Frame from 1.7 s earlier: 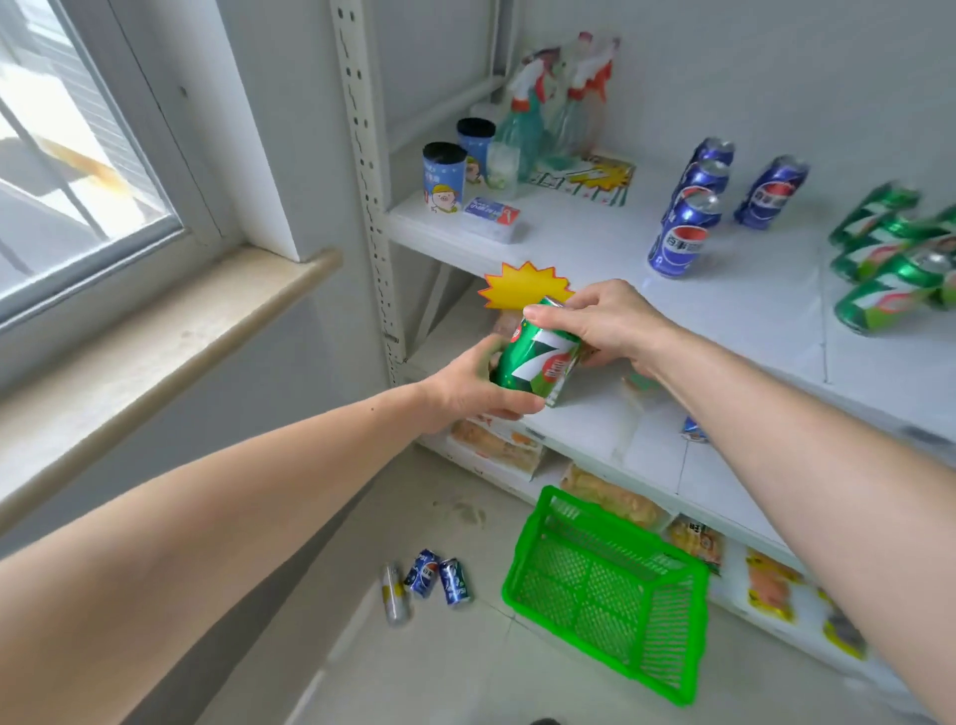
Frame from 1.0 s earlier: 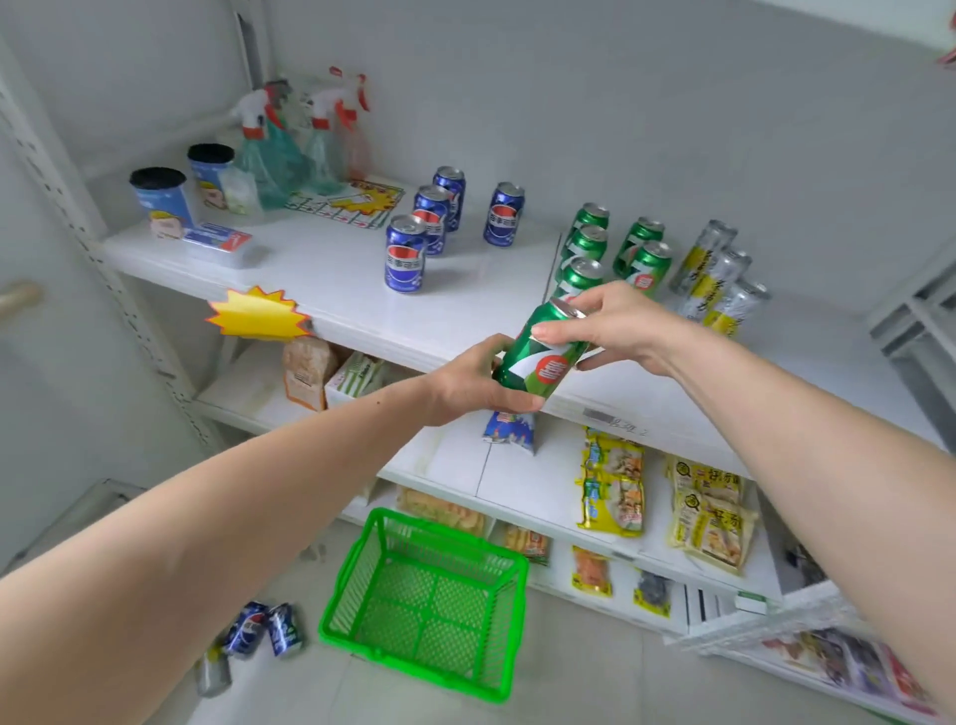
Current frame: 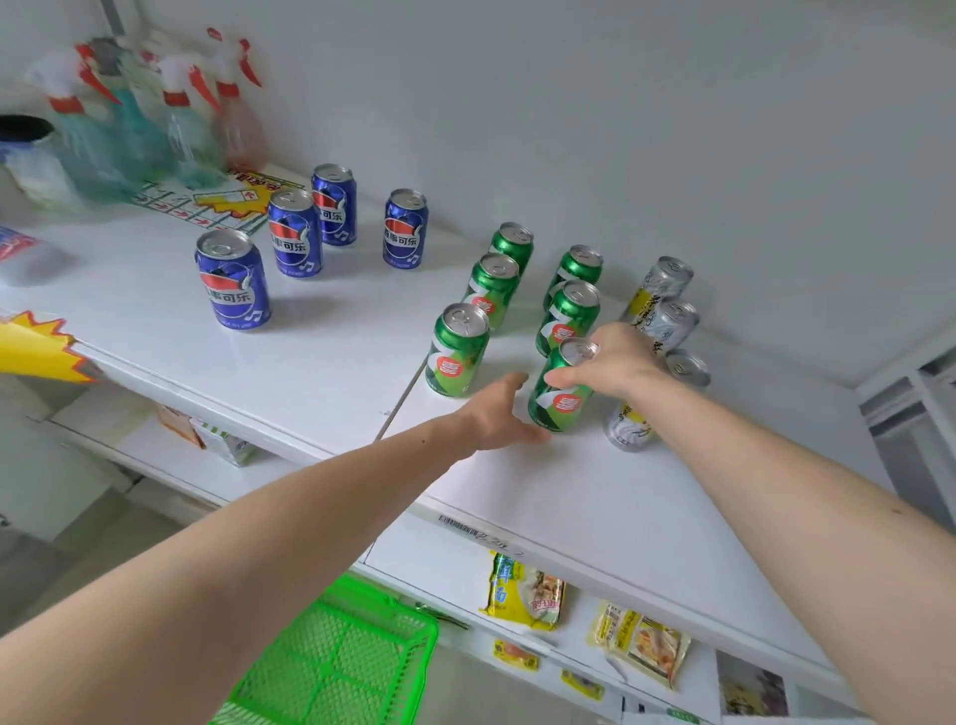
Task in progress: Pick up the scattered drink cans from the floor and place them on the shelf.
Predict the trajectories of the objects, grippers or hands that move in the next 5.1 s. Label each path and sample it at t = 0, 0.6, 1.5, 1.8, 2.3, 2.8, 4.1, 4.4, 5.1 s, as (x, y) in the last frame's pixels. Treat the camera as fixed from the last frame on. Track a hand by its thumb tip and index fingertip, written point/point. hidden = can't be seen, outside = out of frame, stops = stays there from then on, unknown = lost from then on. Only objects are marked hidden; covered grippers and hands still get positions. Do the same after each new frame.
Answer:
green 7-Up can: (563, 387) (556, 384) (579, 373) stops
blue Pepsi can: (149, 685) (149, 685) (149, 685) (149, 685) (149, 685) (149, 685) (152, 678) (130, 651) outside
left hand: (551, 433)/(521, 373) (558, 435)/(528, 381) (163, 535)/(166, 502) outside outside outside (152, 668)/(152, 665) (133, 640)/(133, 640) outside
right hand: (545, 379)/(591, 367) (532, 379)/(578, 359) (201, 400)/(233, 391) (0, 487)/(32, 479) outside (7, 581)/(24, 578) (164, 675)/(160, 675) (133, 656)/(138, 650) outside/(23, 526)

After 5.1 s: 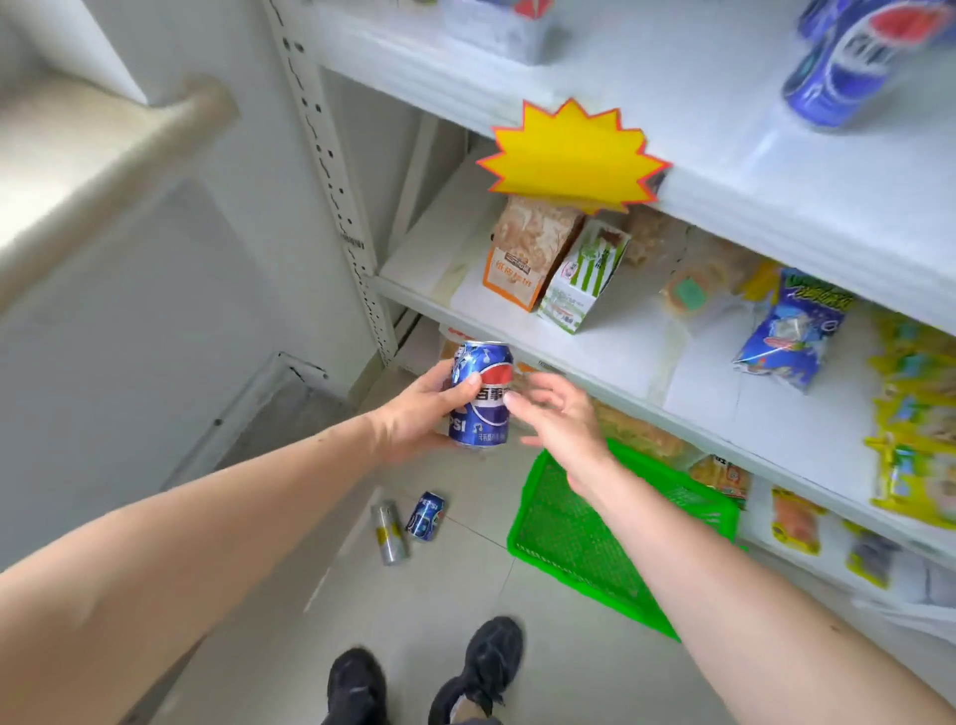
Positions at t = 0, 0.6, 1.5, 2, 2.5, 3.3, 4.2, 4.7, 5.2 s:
blue Pepsi can: (481, 393) (786, 301) outside outside outside outside stops
left hand: (484, 379)/(486, 372) (801, 286)/(732, 252) outside outside/(932, 119) outside/(902, 147) outside/(920, 134) (718, 211)/(717, 192) (442, 433)/(449, 419) (406, 501)/(409, 496)
right hand: (504, 397)/(517, 376) (868, 161)/(815, 211) outside outside outside outside (838, 201)/(858, 179) (517, 435)/(527, 424) (455, 519)/(473, 516)

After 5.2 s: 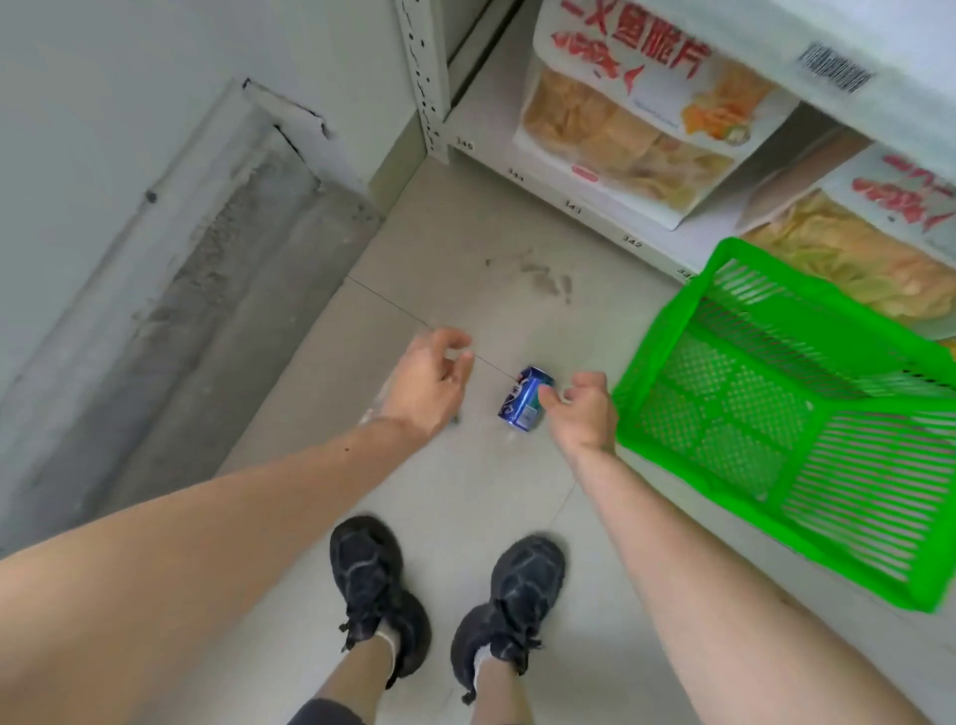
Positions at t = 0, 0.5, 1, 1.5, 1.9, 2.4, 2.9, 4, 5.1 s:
blue Pepsi can: (526, 399) (524, 400) (530, 391) (593, 273) hidden hidden hidden hidden hidden
left hand: (466, 348)/(469, 342) (480, 399)/(477, 395) (491, 390)/(485, 389) (588, 288)/(557, 241) unknown
right hand: (540, 385)/(569, 383) (523, 371)/(554, 383) (529, 364)/(549, 376) (603, 208)/(614, 226) unknown

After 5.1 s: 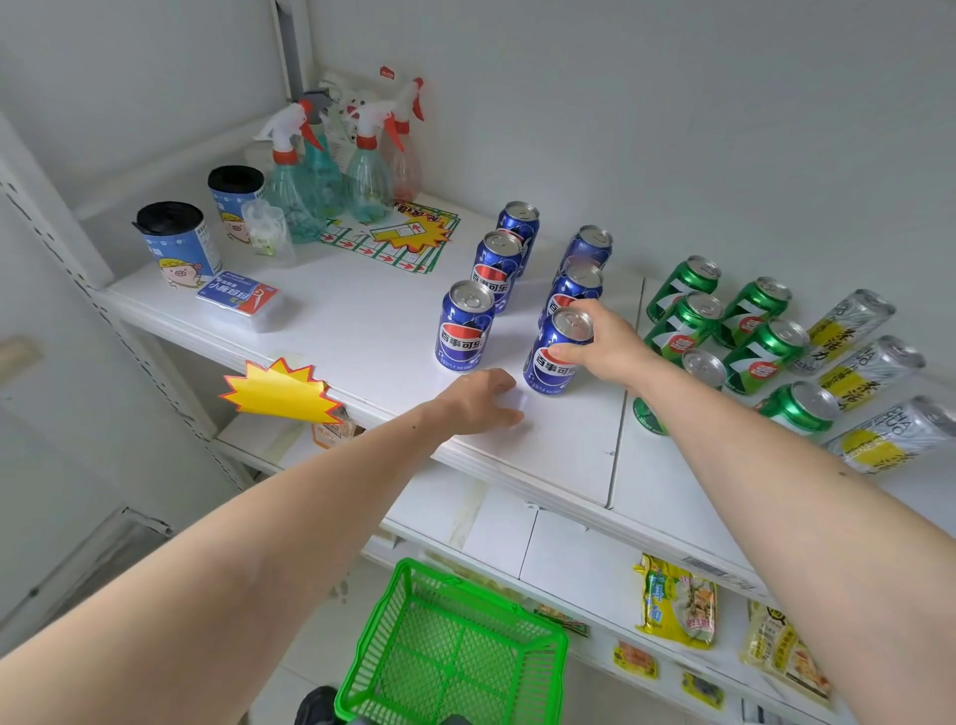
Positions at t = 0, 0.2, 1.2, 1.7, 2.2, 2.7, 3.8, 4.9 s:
slim silver and yellow can: (224, 705) (224, 705) (224, 705) (224, 705) (224, 705) (224, 705) (224, 700) (81, 565)
left hand: (521, 414)/(509, 381) (521, 413)/(509, 380) (488, 413)/(491, 394) (382, 543)/(383, 520) (92, 661)/(108, 636) outside/(57, 723) outside/(193, 718) (76, 617)/(101, 578)
right hand: (550, 352)/(563, 306) (547, 358)/(559, 309) (577, 331)/(589, 314) (443, 453)/(472, 412) (176, 589)/(220, 549) (171, 682)/(181, 670) (210, 674)/(227, 672) (45, 528)/(111, 519)

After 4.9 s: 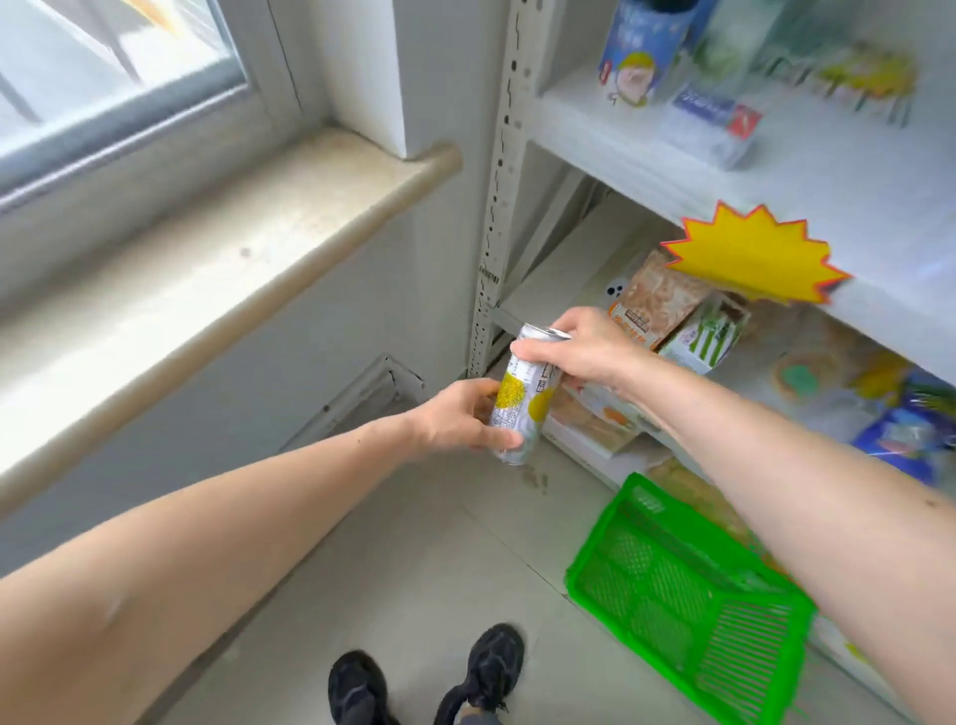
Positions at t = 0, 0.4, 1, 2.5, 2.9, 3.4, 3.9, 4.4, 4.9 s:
slim silver and yellow can: (524, 393) (676, 354) outside hidden outside outside outside outside outside
left hand: (520, 442)/(518, 411) (690, 436)/(671, 370) outside outside outside outside outside outside outside
right hand: (508, 346)/(542, 354) (666, 254)/(701, 279) outside unknown

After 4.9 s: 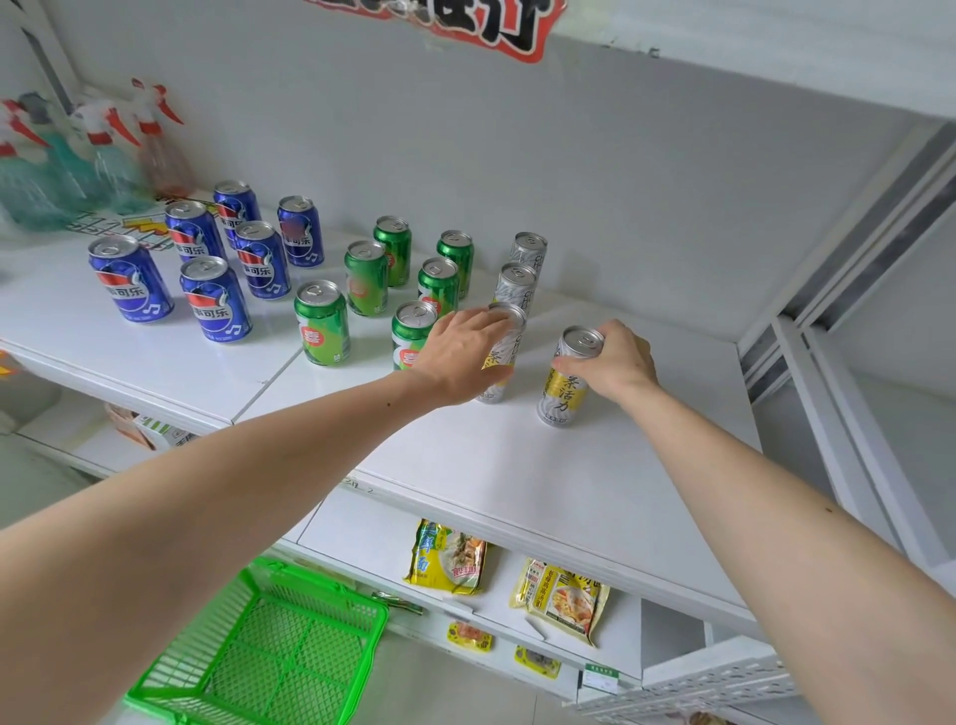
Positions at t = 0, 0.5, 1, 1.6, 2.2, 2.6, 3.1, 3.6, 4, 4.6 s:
left hand: (510, 365)/(518, 311) (510, 370)/(514, 311) (430, 375)/(415, 339) (383, 383)/(375, 354) (393, 380)/(400, 347) (387, 381)/(398, 352) (418, 408)/(425, 398) (477, 392)/(482, 368) (474, 398)/(482, 369) (507, 423)/(509, 413)
right hand: (552, 361)/(590, 346) (549, 363)/(598, 340) (496, 288)/(529, 269) (419, 385)/(439, 366) (419, 384)/(435, 357) (416, 388)/(432, 363) (467, 406)/(489, 402) (490, 418)/(492, 378) (496, 428)/(493, 380) (546, 429)/(563, 423)

